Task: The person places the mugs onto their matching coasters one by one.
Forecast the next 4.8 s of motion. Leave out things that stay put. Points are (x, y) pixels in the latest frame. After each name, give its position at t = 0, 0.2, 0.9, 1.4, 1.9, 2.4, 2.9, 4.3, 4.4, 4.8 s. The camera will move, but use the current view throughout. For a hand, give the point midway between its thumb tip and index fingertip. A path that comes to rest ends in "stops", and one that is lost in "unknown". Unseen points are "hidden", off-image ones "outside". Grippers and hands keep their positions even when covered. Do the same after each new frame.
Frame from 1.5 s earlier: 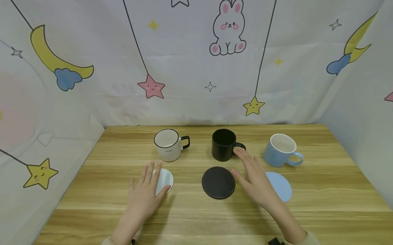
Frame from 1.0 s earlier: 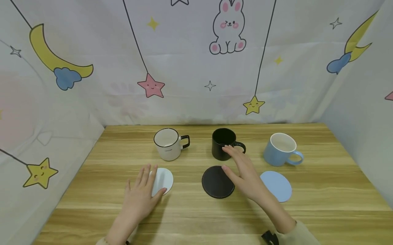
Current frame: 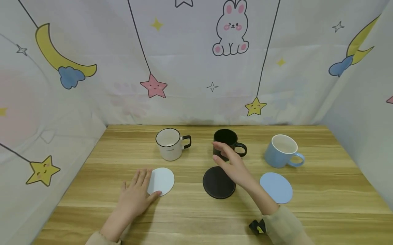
right hand: (209, 149) (207, 148) (199, 145) (195, 143) (192, 140) (188, 138) (186, 136) (180, 138) stops

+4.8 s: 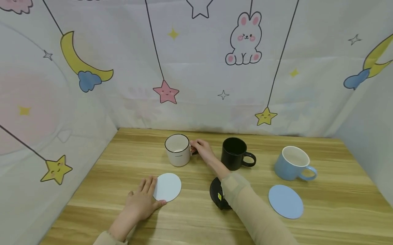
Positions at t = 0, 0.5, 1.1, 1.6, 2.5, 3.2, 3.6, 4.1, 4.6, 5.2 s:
white mug with black rim and handle: (178, 150) (178, 150) (178, 150) (177, 151) (175, 154) (172, 157) (171, 162) (170, 168) (167, 172) (165, 176)
right hand: (188, 144) (189, 142) (190, 143) (189, 144) (187, 146) (186, 150) (185, 154) (184, 159) (182, 164) (179, 166)

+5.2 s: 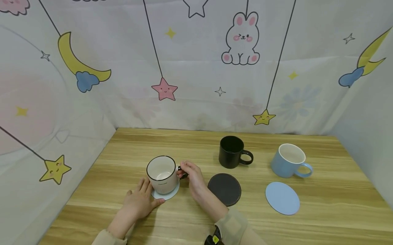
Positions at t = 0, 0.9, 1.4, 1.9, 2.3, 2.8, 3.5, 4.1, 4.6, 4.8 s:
right hand: (177, 165) (177, 166) (176, 167) (175, 168) (175, 166) (178, 166) (186, 166) (197, 165) (209, 163) (214, 161)

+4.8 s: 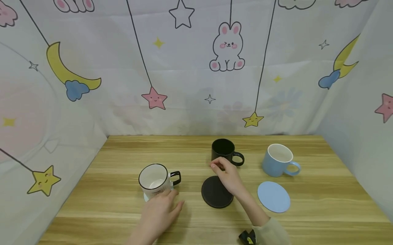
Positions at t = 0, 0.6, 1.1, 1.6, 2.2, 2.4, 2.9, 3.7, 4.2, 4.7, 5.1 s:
left hand: (178, 196) (187, 190) (192, 186) (196, 185) (199, 188) (199, 191) (201, 190) stops
right hand: (206, 164) (216, 159) (226, 152) (234, 148) (236, 147) (236, 147) (235, 149) (232, 151) stops

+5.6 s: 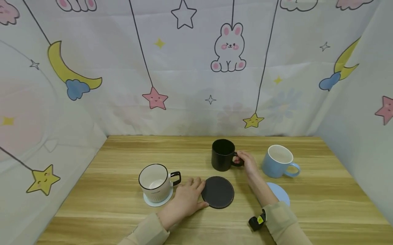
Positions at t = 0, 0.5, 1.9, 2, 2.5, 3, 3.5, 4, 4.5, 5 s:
black mug: (223, 155) (225, 155) (226, 162) (226, 164) (224, 166) (223, 171) (222, 175) (219, 179) (217, 182) (218, 183)
right hand: (233, 154) (236, 153) (240, 160) (240, 161) (239, 162) (238, 167) (237, 170) (235, 172) (233, 175) (232, 175)

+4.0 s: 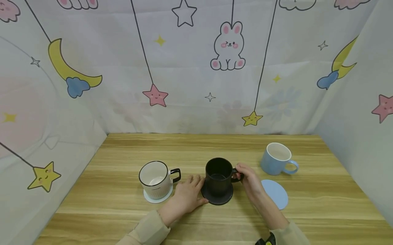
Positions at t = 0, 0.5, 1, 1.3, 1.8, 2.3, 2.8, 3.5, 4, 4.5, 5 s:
right hand: (234, 169) (232, 172) (232, 172) (232, 173) (229, 174) (229, 173) (234, 168) (244, 162) (256, 154) (274, 156) (290, 155)

